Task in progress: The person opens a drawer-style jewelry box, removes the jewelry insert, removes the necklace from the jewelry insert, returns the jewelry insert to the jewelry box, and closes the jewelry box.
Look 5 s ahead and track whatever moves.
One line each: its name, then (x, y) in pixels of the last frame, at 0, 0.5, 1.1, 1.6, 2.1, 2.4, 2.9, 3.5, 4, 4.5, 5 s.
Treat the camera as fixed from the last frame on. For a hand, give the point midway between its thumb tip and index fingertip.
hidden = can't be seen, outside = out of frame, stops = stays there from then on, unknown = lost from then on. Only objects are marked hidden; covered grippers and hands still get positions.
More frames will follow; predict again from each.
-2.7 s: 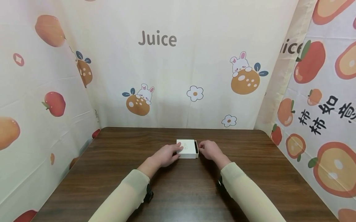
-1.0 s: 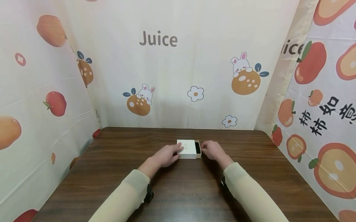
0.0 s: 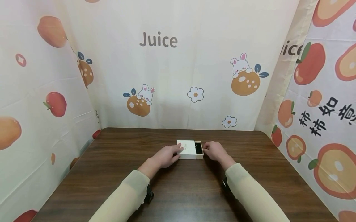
right hand: (205, 152) (206, 152) (207, 152) (208, 152) (209, 152) (209, 152) (210, 152) (211, 153) stops

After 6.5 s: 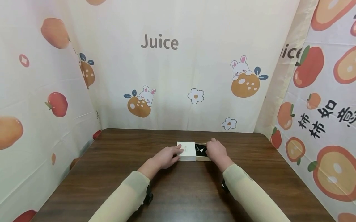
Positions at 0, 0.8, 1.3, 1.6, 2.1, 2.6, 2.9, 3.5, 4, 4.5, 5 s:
black jewelry insert: (201, 150) (202, 149) (202, 149) (202, 148) (203, 146) (202, 136) (200, 133) (194, 129) (191, 128) stops
silver pendant necklace: (201, 150) (201, 148) (200, 147) (200, 147) (202, 144) (202, 135) (200, 132) (193, 128) (191, 127) stops
left hand: (182, 155) (182, 154) (181, 155) (182, 155) (182, 155) (182, 154) (182, 154) (182, 155) (182, 155) (179, 147) (177, 129)
right hand: (208, 152) (208, 146) (208, 148) (208, 149) (211, 146) (210, 137) (208, 134) (203, 131) (200, 131) stops

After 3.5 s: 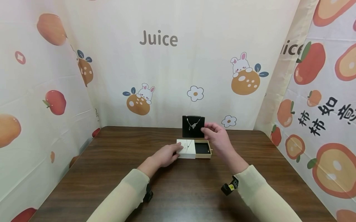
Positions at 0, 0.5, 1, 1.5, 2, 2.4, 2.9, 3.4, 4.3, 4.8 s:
black jewelry insert: (194, 127) (190, 126) (190, 127) (189, 127) (189, 128) (191, 128) (191, 128) (190, 130) stops
silver pendant necklace: (193, 126) (190, 125) (190, 125) (189, 126) (190, 127) (190, 126) (189, 126) (188, 122) (173, 102) (164, 93)
left hand: (181, 153) (182, 153) (179, 145) (177, 127) (183, 123) (190, 128) (189, 129) (187, 123) (171, 98) (160, 89)

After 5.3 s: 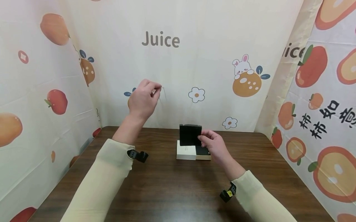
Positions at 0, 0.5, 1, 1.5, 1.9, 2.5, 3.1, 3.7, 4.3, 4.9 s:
silver pendant necklace: (164, 95) (159, 101) (156, 109) (149, 115) (148, 123) (151, 148) (151, 152) (151, 154) (148, 154) (148, 154)
left hand: (160, 88) (156, 98) (153, 107) (147, 113) (146, 121) (145, 138) (145, 147) (143, 150) (150, 144) (170, 145)

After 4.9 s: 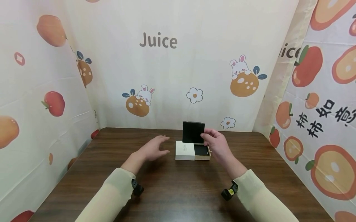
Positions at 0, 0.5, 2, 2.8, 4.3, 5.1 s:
black jewelry insert: (194, 133) (193, 134) (196, 131) (202, 135) (202, 147) (201, 150)
left hand: (169, 146) (181, 153) stops
right hand: (202, 134) (201, 135) (204, 133) (210, 135) (209, 146) (205, 152)

